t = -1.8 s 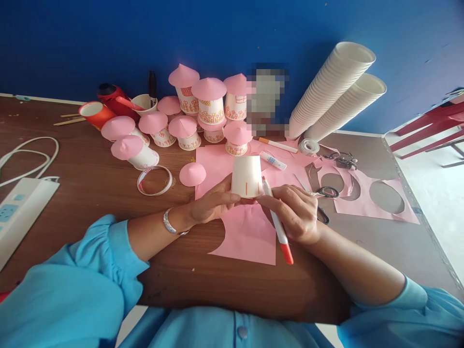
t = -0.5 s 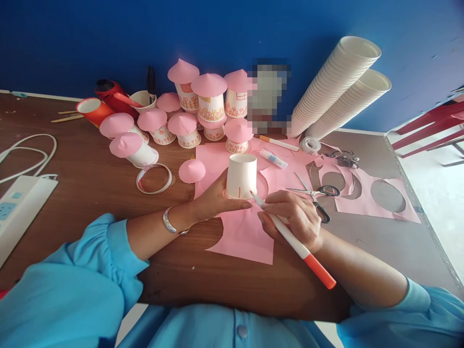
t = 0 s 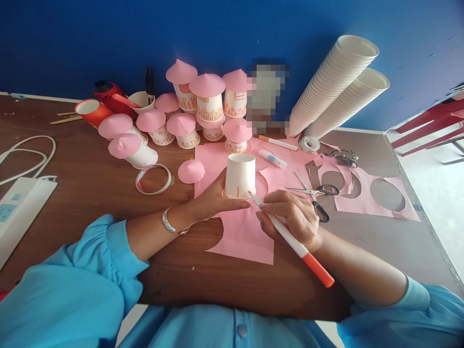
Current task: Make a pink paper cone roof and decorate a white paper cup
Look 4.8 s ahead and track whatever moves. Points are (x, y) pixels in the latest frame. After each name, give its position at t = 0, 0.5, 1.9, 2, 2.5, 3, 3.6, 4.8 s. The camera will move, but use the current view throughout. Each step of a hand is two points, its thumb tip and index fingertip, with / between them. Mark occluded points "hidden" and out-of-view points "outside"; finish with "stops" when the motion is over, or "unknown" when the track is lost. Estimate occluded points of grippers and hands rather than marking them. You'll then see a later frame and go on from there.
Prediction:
white marker with orange-red cap: (291, 239) (291, 239) (300, 242) (302, 241) (302, 242) (295, 244) (278, 244) (287, 236)
left hand: (255, 205)/(248, 184) (255, 204)/(249, 186) (256, 209)/(249, 189) (256, 210)/(249, 188) (250, 199)/(251, 184) (257, 205)/(248, 186) (259, 205)/(243, 176) (262, 209)/(249, 180)
right hand: (260, 209)/(262, 213) (260, 211)/(261, 213) (262, 210)/(266, 218) (262, 210)/(266, 218) (269, 213)/(268, 213) (262, 216)/(263, 216) (252, 215)/(252, 217) (255, 207)/(256, 214)

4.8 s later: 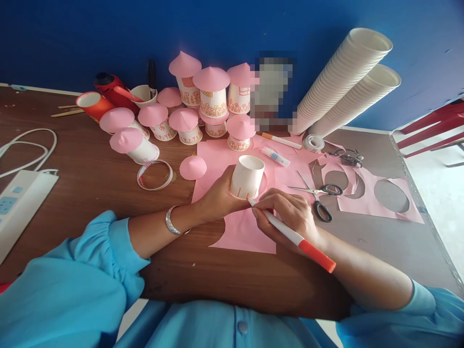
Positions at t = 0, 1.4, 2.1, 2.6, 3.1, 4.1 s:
white paper cup: (247, 178) (255, 169) (245, 164) (246, 166) stops
white marker with orange-red cap: (291, 235) (297, 186) (307, 210) (295, 239) (292, 236) (296, 240)
left hand: (265, 208)/(252, 178) (236, 189)/(255, 166) (245, 185)/(250, 167) (250, 189)/(253, 172) stops
right hand: (258, 205)/(259, 212) (259, 197)/(280, 166) (283, 201)/(280, 173) (266, 211)/(267, 210) (265, 205)/(266, 208) (265, 208)/(264, 213)

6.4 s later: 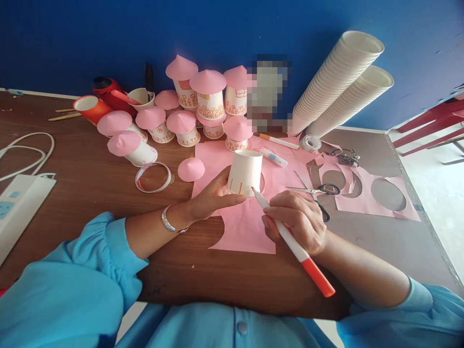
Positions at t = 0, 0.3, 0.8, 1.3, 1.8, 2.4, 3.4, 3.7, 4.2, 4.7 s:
white marker with orange-red cap: (292, 243) (291, 241) (298, 247) (295, 224) (278, 196) (289, 183) (276, 194) (283, 193) (286, 191) (282, 241)
left hand: (250, 197)/(253, 180) (248, 198)/(252, 177) (250, 196)/(251, 175) (251, 203)/(249, 172) (256, 207)/(251, 169) (249, 201)/(252, 171) (255, 211)/(254, 174) (247, 197)/(252, 172) (249, 202)/(250, 173) (251, 197)/(244, 171)
right hand: (266, 213)/(265, 215) (266, 213)/(264, 214) (268, 214)/(266, 219) (275, 213)/(271, 199) (261, 198)/(261, 182) (260, 193)/(276, 171) (251, 200)/(261, 183) (254, 202)/(270, 179) (257, 203)/(271, 176) (261, 229)/(256, 220)

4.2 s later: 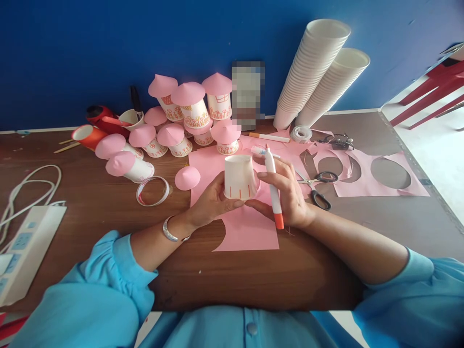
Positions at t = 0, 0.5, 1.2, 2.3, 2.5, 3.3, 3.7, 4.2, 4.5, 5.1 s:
white marker with orange-red cap: (274, 188) (276, 237) (274, 234) (272, 232) (276, 235) (274, 178) (273, 182) (277, 240) (277, 236) (275, 235)
left hand: (243, 202)/(242, 174) (245, 197)/(236, 173) (245, 197)/(237, 173) (247, 197)/(236, 174) (246, 198)/(236, 173) (229, 197)/(251, 184) (242, 201)/(247, 180) (241, 196)/(242, 177) stops
right hand: (250, 203)/(256, 175) (254, 227)/(249, 219) (255, 223)/(250, 218) (253, 218)/(250, 216) (255, 221)/(251, 218) (244, 205)/(257, 158) (248, 203)/(256, 164) (256, 228)/(248, 219) (256, 222)/(249, 214) (256, 220)/(246, 211)

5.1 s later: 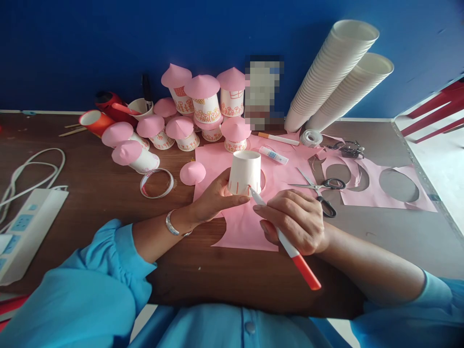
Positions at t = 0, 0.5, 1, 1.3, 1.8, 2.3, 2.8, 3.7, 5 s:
white paper cup: (245, 174) (245, 174) (249, 177) (260, 187) (251, 180) (243, 171) stops
white marker with orange-red cap: (283, 238) (291, 244) (284, 179) (279, 184) (279, 181) (283, 238) stops
left hand: (251, 198)/(250, 178) (250, 199)/(251, 177) (242, 197)/(257, 178) (253, 218)/(261, 177) (253, 207)/(253, 175) (247, 195)/(246, 174) (249, 197)/(245, 175) (249, 196)/(244, 175) (249, 195)/(244, 171)
right hand: (264, 221)/(254, 211) (268, 228)/(258, 218) (253, 201)/(268, 160) (267, 191)/(264, 167) (259, 196)/(267, 164) (267, 226)/(256, 211) (266, 218)/(261, 218) (266, 219)/(260, 219) (261, 224)/(257, 221)

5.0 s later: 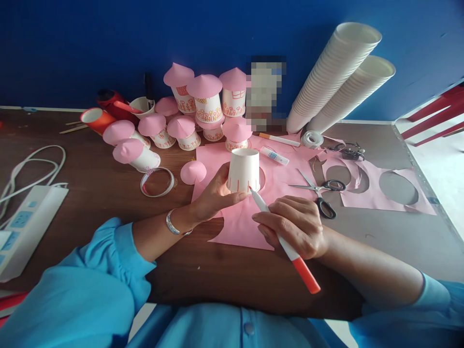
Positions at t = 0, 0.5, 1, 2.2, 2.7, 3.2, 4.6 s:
white marker with orange-red cap: (283, 240) (282, 240) (290, 178) (289, 242) (285, 239) (284, 238) (283, 187)
left hand: (250, 195)/(245, 171) (250, 196)/(244, 172) (244, 195)/(250, 171) (246, 197)/(254, 177) (251, 198)/(252, 179) (251, 198)/(253, 180) (251, 205)/(256, 178)
right hand: (261, 224)/(257, 221) (261, 222)/(256, 221) (257, 199)/(274, 165) (268, 234)/(263, 223) (266, 225)/(259, 219) (266, 223)/(257, 219) (258, 211)/(268, 173)

